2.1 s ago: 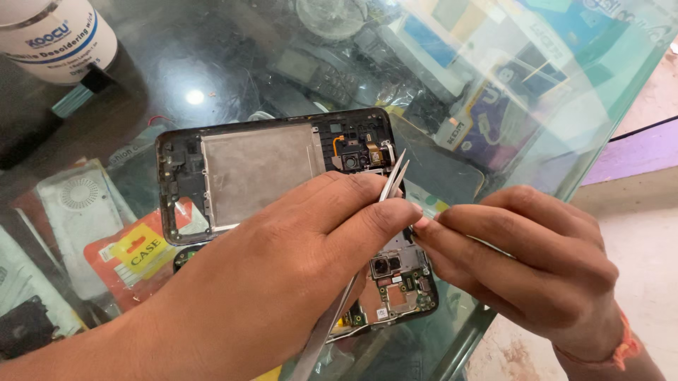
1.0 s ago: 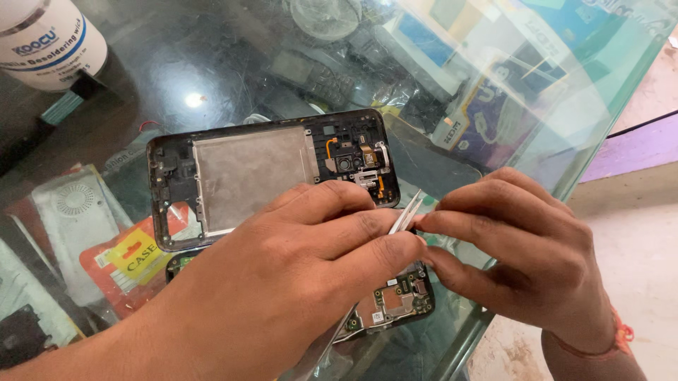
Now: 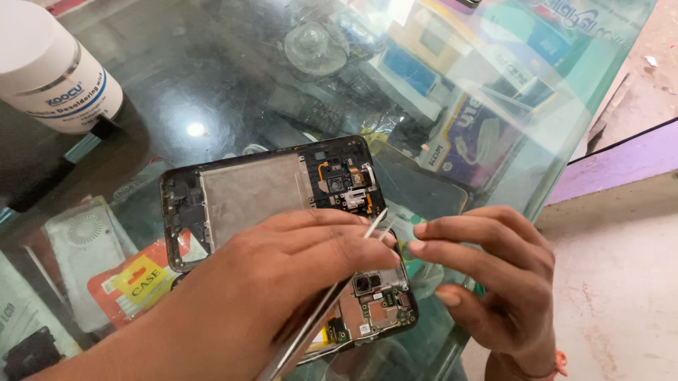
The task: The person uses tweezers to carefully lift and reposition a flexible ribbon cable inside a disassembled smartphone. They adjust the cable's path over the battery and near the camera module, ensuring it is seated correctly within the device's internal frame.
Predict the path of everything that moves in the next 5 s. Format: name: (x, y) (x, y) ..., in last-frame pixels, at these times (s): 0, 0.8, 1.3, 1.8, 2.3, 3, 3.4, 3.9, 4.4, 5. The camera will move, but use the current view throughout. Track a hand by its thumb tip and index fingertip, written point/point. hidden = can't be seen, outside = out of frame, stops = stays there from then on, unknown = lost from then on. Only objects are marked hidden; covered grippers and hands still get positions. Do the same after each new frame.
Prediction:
metal tweezers: (319, 310) (112, 254) (92, 341) outside outside outside outside outside outside outside
opened smartphone body with battery and orange ribbon cables: (307, 314) (299, 301) (332, 273) (303, 285) (298, 283) stops
left hand: (347, 307)/(387, 258) (246, 231)/(263, 182) (239, 314)/(266, 236) (115, 313)/(199, 280) outside/(204, 362) outside outside outside outside/(188, 371) (218, 380)/(196, 373)
right hand: (429, 286)/(420, 239) (411, 331)/(405, 274) (474, 277)/(468, 214) (320, 363)/(311, 272) (312, 350)/(304, 270) (321, 348)/(306, 270) (319, 353)/(306, 274) stops

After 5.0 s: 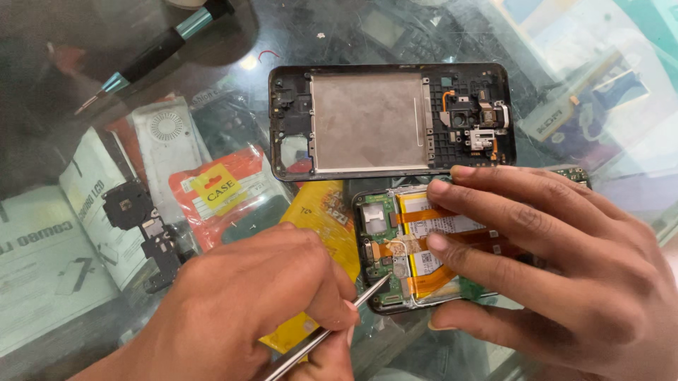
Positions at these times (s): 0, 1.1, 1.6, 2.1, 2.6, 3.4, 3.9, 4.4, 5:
metal tweezers: (297, 353) (287, 348) (286, 350) (290, 353) (248, 338) (197, 356) (197, 354) (230, 350) (384, 334)
left hand: (337, 333)/(323, 322) (333, 326)/(324, 315) (332, 328)/(322, 317) (334, 334)/(323, 320) (330, 315)/(302, 295) (290, 332)/(266, 325) (283, 333)/(263, 325) (301, 324)/(285, 315) (372, 368)/(334, 353)
right hand: (438, 329)/(438, 239) (435, 328)/(440, 242) (435, 327)/(440, 243) (440, 331)/(441, 244) (438, 331)/(437, 243) (435, 324)/(435, 236) (436, 327)/(433, 235) (468, 333)/(467, 242) (469, 308)/(462, 255)

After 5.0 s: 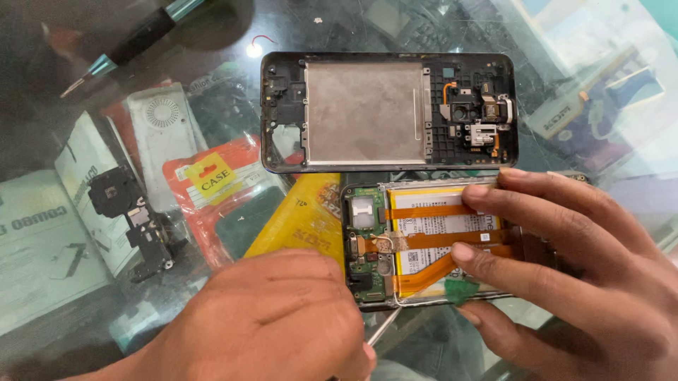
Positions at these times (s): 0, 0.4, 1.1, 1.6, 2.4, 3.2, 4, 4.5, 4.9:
metal tweezers: (376, 334) (372, 340) (386, 326) (388, 327) (409, 318) (395, 324) (393, 319) (394, 319) (406, 319)
left hand: (362, 369)/(322, 354) (366, 366)/(330, 360) outside/(343, 358) outside/(360, 361) (392, 361)/(379, 353) (369, 377)/(343, 368) (379, 364)/(352, 345) (382, 356)/(346, 350) (386, 372)/(370, 358)
right hand: (467, 307)/(461, 252) (468, 309)/(461, 254) (466, 316)/(454, 286) (471, 315)/(454, 293) (465, 310)/(454, 293) (465, 302)/(457, 291) (460, 302)/(456, 291) (461, 301)/(457, 289) (457, 304)/(463, 293)

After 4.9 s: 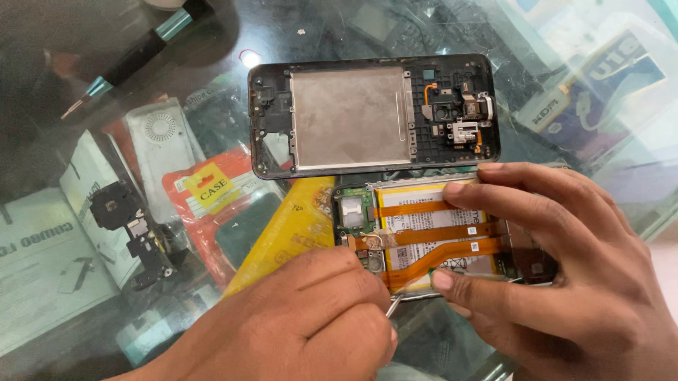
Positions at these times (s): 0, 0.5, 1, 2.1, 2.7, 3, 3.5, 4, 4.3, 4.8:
metal tweezers: (391, 310) (371, 326) (292, 359) (245, 335) (324, 358) (274, 358) (246, 356) (293, 367) (388, 329) (390, 332)
left hand: (374, 362)/(356, 348) (370, 340)/(328, 345) (346, 334)/(348, 316) (397, 350)/(370, 306) (411, 356)/(390, 307) (410, 350)/(374, 299) (391, 327)/(373, 302) (381, 332)/(366, 315) (377, 334)/(351, 341) (382, 332)/(354, 342)
right hand: (446, 297)/(450, 286) (451, 302)/(437, 280) (460, 304)/(433, 278) (466, 308)/(433, 286) (464, 303)/(430, 286) (458, 304)/(436, 286) (471, 306)/(432, 285) (471, 307)/(431, 285) (473, 313)/(429, 287) (480, 317)/(430, 287)

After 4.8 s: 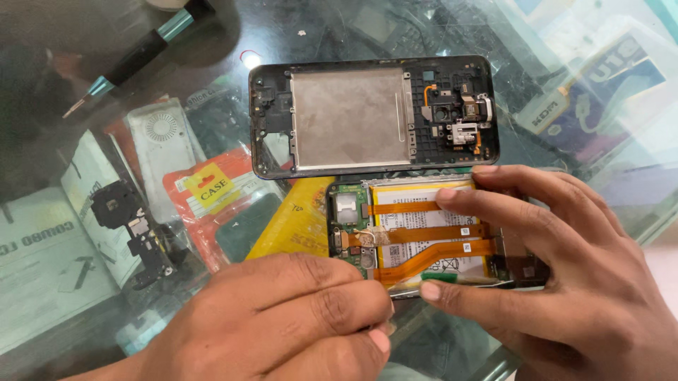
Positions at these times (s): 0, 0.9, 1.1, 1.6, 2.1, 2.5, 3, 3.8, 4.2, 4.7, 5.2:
metal tweezers: (392, 329) (387, 332) (389, 334) (384, 332) outside (344, 376) (377, 352) (376, 345) (378, 334) (375, 339) (369, 349)
left hand: (384, 329)/(356, 338) (385, 325)/(333, 349) (387, 325)/(339, 345) (378, 329)/(326, 346) (371, 336)/(341, 332) (380, 334)/(332, 337) (374, 338)/(329, 349) (353, 341)/(315, 346) (372, 338)/(318, 348) (366, 333)/(319, 347) (355, 325)/(341, 326)
right hand: (482, 317)/(432, 286) (451, 302)/(433, 287) (463, 305)/(433, 292) (458, 306)/(439, 290) (456, 306)/(433, 283) (455, 309)/(431, 283) (454, 310)/(431, 287) (454, 306)/(434, 284) stops

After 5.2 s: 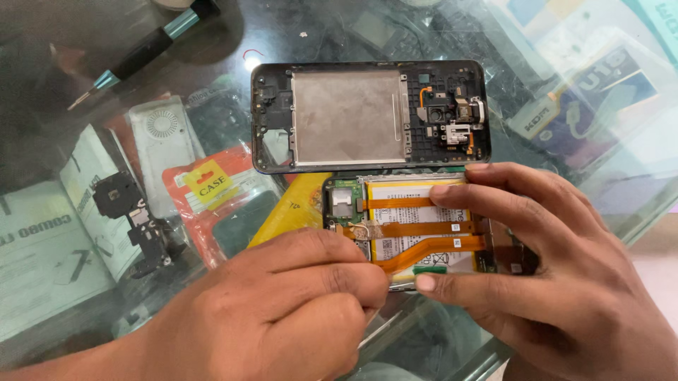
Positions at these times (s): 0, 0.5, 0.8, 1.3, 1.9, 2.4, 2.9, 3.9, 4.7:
left hand: (355, 316)/(342, 315) (361, 332)/(320, 334) (357, 346)/(318, 340) (359, 345)/(322, 343) (367, 346)/(330, 342) (367, 346)/(354, 329) (360, 358)/(344, 345) (359, 346)/(334, 345) (372, 336)/(327, 344)

